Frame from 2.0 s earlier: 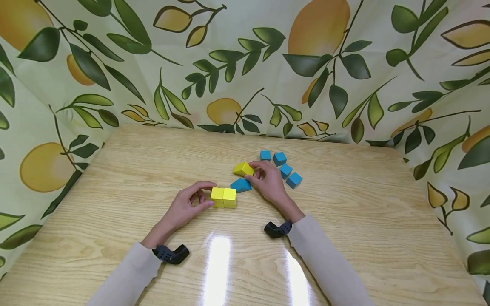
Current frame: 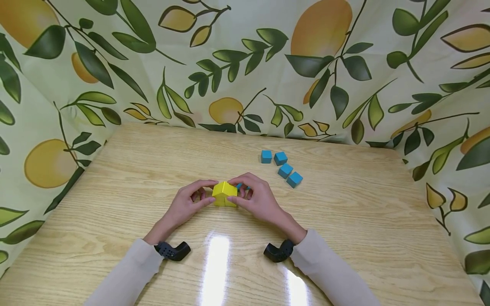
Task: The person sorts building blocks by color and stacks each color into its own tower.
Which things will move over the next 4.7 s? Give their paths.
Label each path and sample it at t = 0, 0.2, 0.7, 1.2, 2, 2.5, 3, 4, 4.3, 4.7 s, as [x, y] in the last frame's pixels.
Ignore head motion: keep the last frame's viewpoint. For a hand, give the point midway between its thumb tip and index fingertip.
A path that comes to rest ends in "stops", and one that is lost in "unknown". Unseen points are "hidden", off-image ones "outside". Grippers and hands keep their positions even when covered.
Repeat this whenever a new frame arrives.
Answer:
left hand: [216, 193] [216, 193] [217, 193] [216, 193] [216, 192] [216, 192] [203, 195] [280, 223] [285, 205] [284, 195]
right hand: [230, 193] [230, 193] [230, 192] [230, 191] [230, 192] [230, 192] [246, 187] [306, 176] [306, 176] [301, 178]

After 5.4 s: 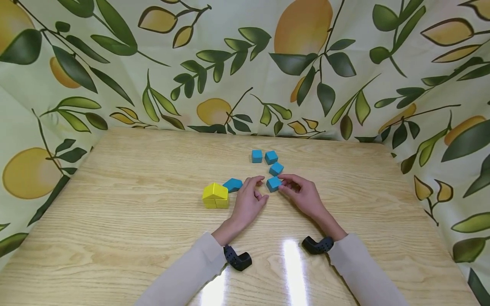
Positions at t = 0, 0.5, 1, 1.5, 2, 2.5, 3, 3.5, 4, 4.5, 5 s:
blue cube: [274, 184] [267, 187] stops
blue cube: [276, 169] [276, 169] [276, 169] [275, 169] [276, 170] [276, 175] [280, 184] [279, 187] [280, 189] stops
right hand: [282, 182] [275, 187] [283, 180] [282, 169] [278, 169] [281, 176] [285, 186] [284, 189] [284, 190] [284, 193] [287, 183]

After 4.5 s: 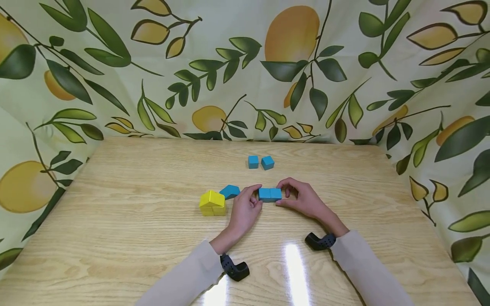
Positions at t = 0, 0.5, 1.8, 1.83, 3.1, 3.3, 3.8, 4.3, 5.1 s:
blue cube: [267, 162] [267, 162] [267, 164] [267, 164] [275, 179] [274, 182] [268, 188] [265, 189] [264, 190]
right hand: [280, 197] [283, 188] [271, 163] [272, 164] [281, 180] [279, 184] [274, 188] [271, 191] [271, 191]

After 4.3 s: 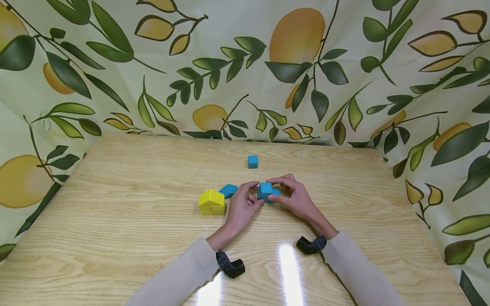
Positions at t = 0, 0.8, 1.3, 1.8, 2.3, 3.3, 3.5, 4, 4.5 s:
right hand: [271, 191] [271, 191] [271, 190] [271, 190] [272, 189] [274, 186] [278, 179] [274, 171] [264, 162]

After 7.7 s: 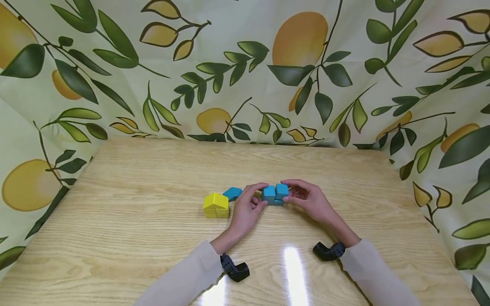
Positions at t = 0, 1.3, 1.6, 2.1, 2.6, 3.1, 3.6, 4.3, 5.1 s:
blue triangular block: [232, 194] [232, 194] [232, 194] [232, 194] [232, 194] [231, 194] [236, 188] [262, 175] [277, 175]
right hand: [286, 192] [287, 192] [293, 181] [271, 167] [240, 180] [236, 191] [240, 185] [265, 178] [283, 175]

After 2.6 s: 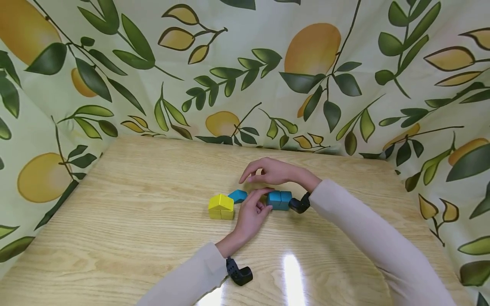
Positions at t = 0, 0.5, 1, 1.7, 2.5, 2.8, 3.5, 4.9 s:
blue triangular block: [237, 196] [238, 197] [243, 190] [268, 179] [283, 180] [284, 180] [292, 177] [281, 193]
right hand: [247, 183] [242, 193] [246, 188] [271, 182] [289, 180] [291, 180] [299, 178] [289, 195]

